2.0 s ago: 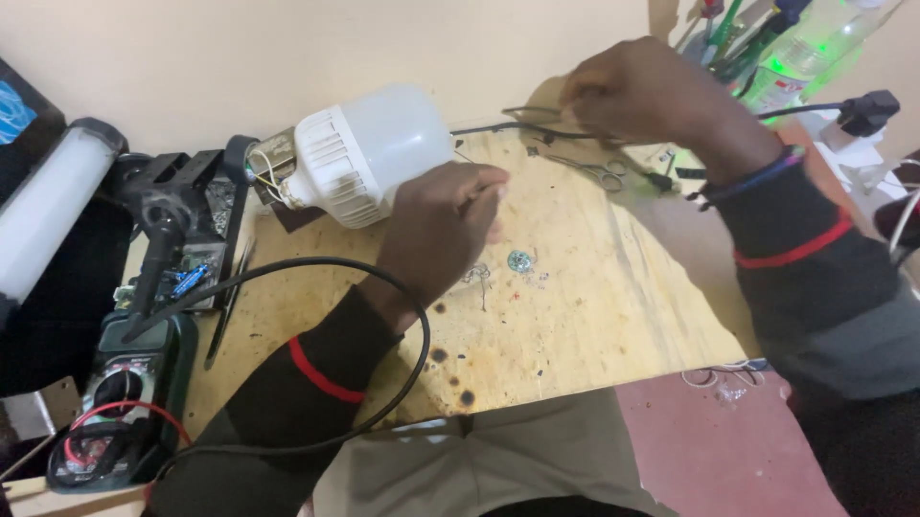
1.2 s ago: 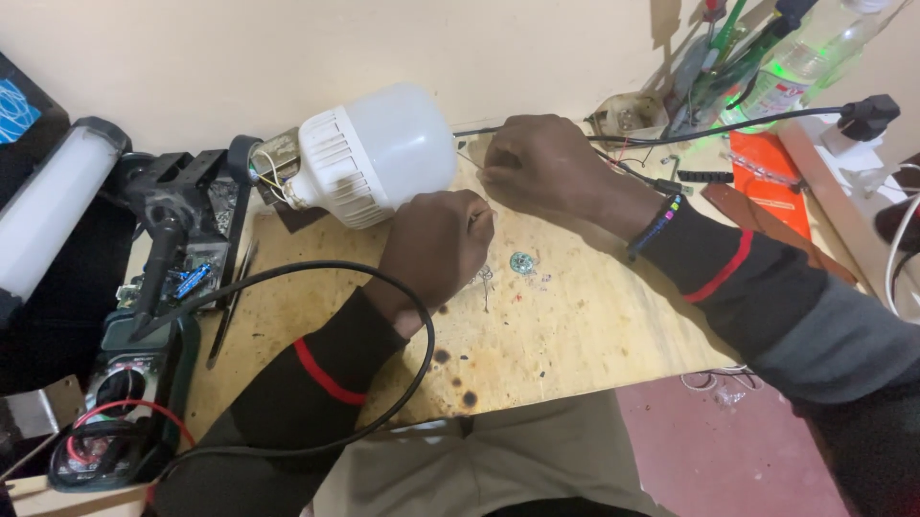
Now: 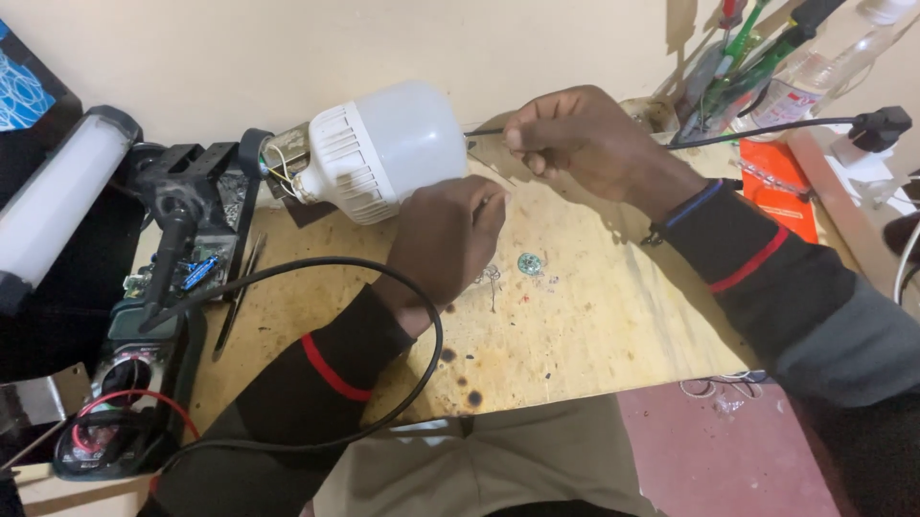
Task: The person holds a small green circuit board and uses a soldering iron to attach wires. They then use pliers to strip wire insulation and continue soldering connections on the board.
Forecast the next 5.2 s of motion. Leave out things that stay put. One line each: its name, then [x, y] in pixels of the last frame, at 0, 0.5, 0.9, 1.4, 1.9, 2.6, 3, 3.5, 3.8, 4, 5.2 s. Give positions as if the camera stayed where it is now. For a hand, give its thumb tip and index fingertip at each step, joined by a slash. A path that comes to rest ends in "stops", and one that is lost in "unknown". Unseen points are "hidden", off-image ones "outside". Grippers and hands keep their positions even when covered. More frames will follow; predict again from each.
thin white wire: [492, 168] [494, 163] [497, 166] [499, 174] [502, 175] [504, 178] [501, 176] [508, 173] [506, 179] stops
left hand: [499, 193]/[488, 219] [489, 167]/[484, 135] [483, 162]/[491, 154] [477, 160]/[489, 159] [475, 164]/[489, 167] [480, 168]/[494, 170] [475, 164]/[488, 161] [504, 164]/[505, 158] [496, 161]/[501, 160] stops
right hand: [505, 140]/[515, 153] [511, 142]/[508, 154] [508, 148]/[501, 159] [508, 145]/[506, 161] [506, 166]/[503, 169] [514, 167]/[510, 172] [516, 159]/[515, 155] [512, 160]/[514, 153] [509, 164]/[517, 157] [507, 164]/[513, 157] [504, 160]/[504, 146]

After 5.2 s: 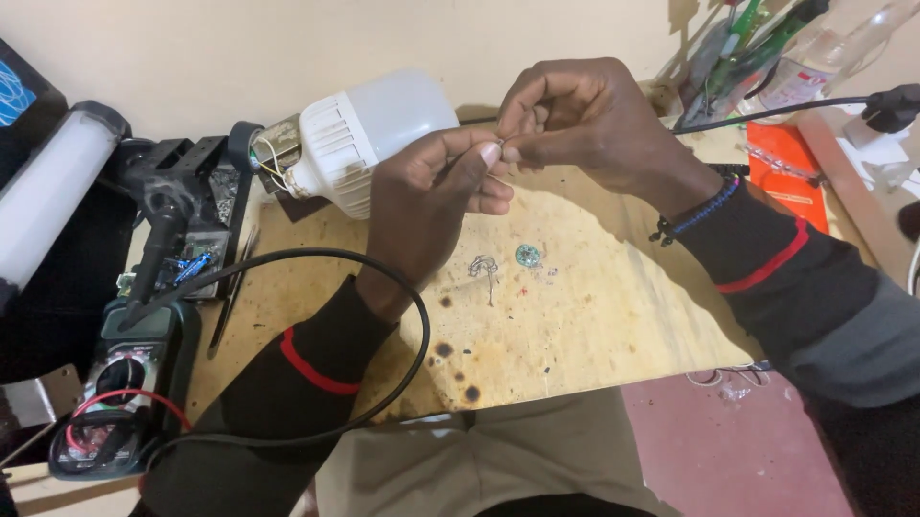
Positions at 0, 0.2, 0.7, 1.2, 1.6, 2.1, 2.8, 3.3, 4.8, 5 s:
right hand: [502, 148]/[502, 134] [504, 147]/[503, 132] [504, 150]/[492, 115] [507, 145]/[501, 127] [505, 146]/[504, 131] [504, 147]/[495, 116] [506, 145]/[501, 131] [502, 154]/[494, 124] [507, 162]/[503, 153] [511, 169]/[504, 160]

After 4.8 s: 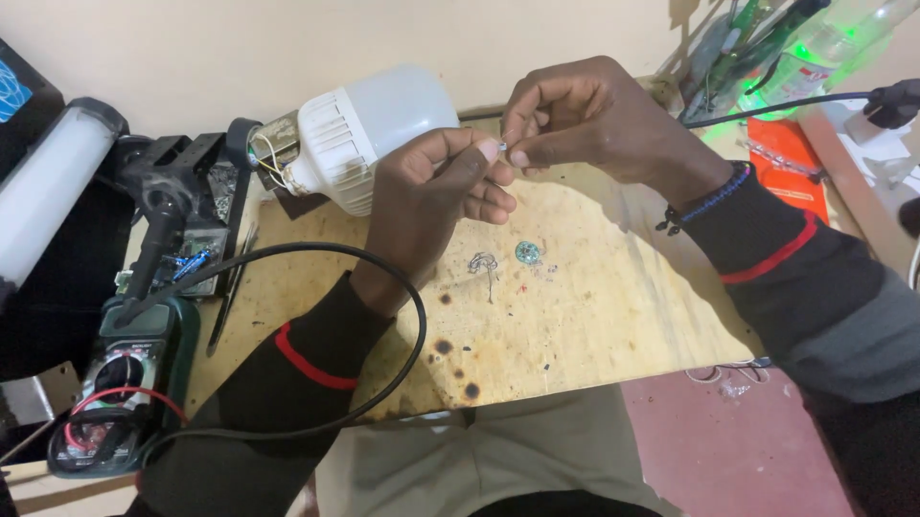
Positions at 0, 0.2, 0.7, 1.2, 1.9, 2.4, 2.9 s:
thin white wire: [502, 158] [502, 159] [503, 158] [497, 185] [511, 196] [524, 204] [522, 205]
left hand: [491, 146]/[504, 150] [491, 146]/[504, 148] [493, 145]/[506, 145] [497, 147]/[510, 155] [511, 174]/[519, 179] [528, 185]/[529, 189] [529, 187]/[530, 191]
right hand: [510, 159]/[506, 149] [513, 166]/[506, 156] [510, 146]/[506, 138] [511, 148]/[505, 140] [555, 114]/[550, 114] outside [698, 80]/[688, 91]

